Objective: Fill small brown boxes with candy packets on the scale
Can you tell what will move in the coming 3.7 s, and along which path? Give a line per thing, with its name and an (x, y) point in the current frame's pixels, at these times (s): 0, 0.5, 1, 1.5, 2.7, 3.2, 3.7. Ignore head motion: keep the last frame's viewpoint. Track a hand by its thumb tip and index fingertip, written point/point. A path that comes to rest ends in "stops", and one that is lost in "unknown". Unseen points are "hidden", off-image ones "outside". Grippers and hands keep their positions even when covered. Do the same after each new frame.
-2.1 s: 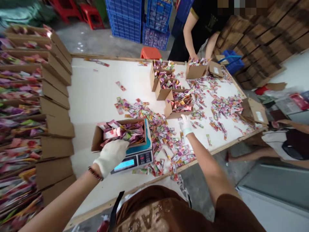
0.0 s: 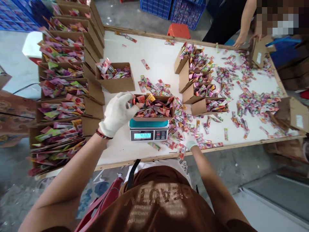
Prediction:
left hand: (140, 104)/(135, 98) (138, 99)/(140, 99) (191, 95)/(194, 91) (129, 109)/(129, 105) (123, 111)/(124, 107) (127, 114)/(128, 113) (147, 118)/(147, 117)
right hand: (175, 130)/(176, 126) (139, 101)/(142, 94) (206, 99)/(200, 85) (154, 106)/(159, 106) (177, 106)/(174, 102) unknown

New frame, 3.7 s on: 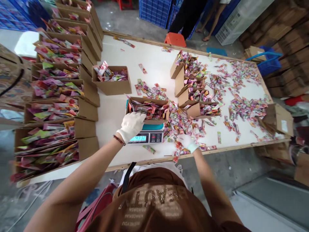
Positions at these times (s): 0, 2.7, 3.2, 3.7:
right hand: (171, 136)/(172, 136) (144, 121)/(141, 114) unknown

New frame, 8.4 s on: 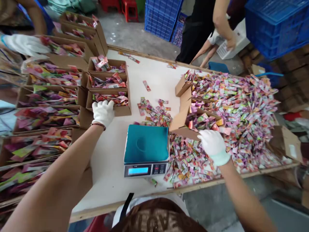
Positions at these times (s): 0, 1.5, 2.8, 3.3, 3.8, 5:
small brown box of candy packets: (196, 125) (151, 153) (151, 153) (151, 153) (151, 153) (134, 160)
larger brown carton of candy packets: (34, 184) (34, 184) (34, 184) hidden hidden (25, 161)
larger brown carton of candy packets: (36, 148) (36, 148) (36, 148) (36, 148) hidden (27, 134)
left hand: (116, 108)/(114, 106) (125, 163)/(120, 143) (88, 224)/(103, 206) unknown
right hand: (198, 134)/(197, 135) (186, 160)/(186, 149) (172, 157)/(165, 142) (176, 150)/(171, 150) (191, 157)/(188, 146) (199, 124)/(200, 119)

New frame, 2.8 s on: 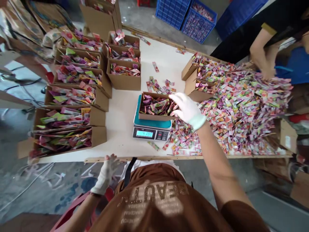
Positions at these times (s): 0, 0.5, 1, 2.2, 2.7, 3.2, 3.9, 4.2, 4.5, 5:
small brown box of candy packets: (157, 107) (157, 107) (157, 107) (143, 113) (74, 121) (69, 122) (61, 123) stops
small brown box of candy packets: (199, 88) (199, 88) (199, 88) (199, 88) (198, 95) (157, 110) (157, 112) stops
larger brown carton of candy packets: (68, 140) hidden hidden (62, 102) stops
larger brown carton of candy packets: (69, 119) (69, 119) hidden (63, 82) stops
right hand: (174, 110)/(169, 96) (177, 100)/(174, 102) (189, 108)/(188, 102) (199, 96)/(201, 93) (197, 92)/(196, 94) (157, 119)/(156, 120) (154, 111)/(155, 101) (161, 111)/(157, 113) (184, 102)/(180, 102) (199, 117)/(202, 106)

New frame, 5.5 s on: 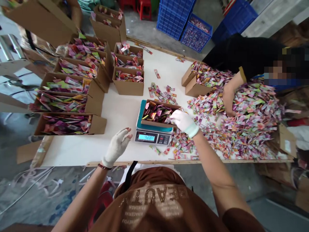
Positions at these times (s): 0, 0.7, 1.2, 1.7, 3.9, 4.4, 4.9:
small brown box of candy packets: (198, 87) (198, 87) (198, 87) (198, 87) hidden (200, 113) (173, 116)
left hand: (132, 135)/(132, 131) (140, 113)/(141, 106) (162, 108)/(164, 104) (160, 125)/(162, 124) unknown
right hand: (171, 119)/(169, 120) (206, 125)/(208, 115) (178, 119)/(182, 122) (167, 123)/(164, 123) unknown

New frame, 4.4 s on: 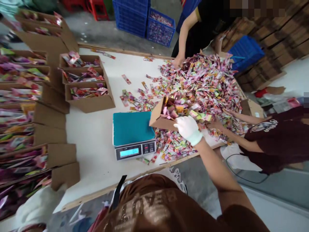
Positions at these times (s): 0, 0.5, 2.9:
small brown box of candy packets: (173, 116) (142, 131) (133, 132)
right hand: (174, 124)/(176, 124) (158, 135)/(158, 130) (180, 122)/(178, 121)

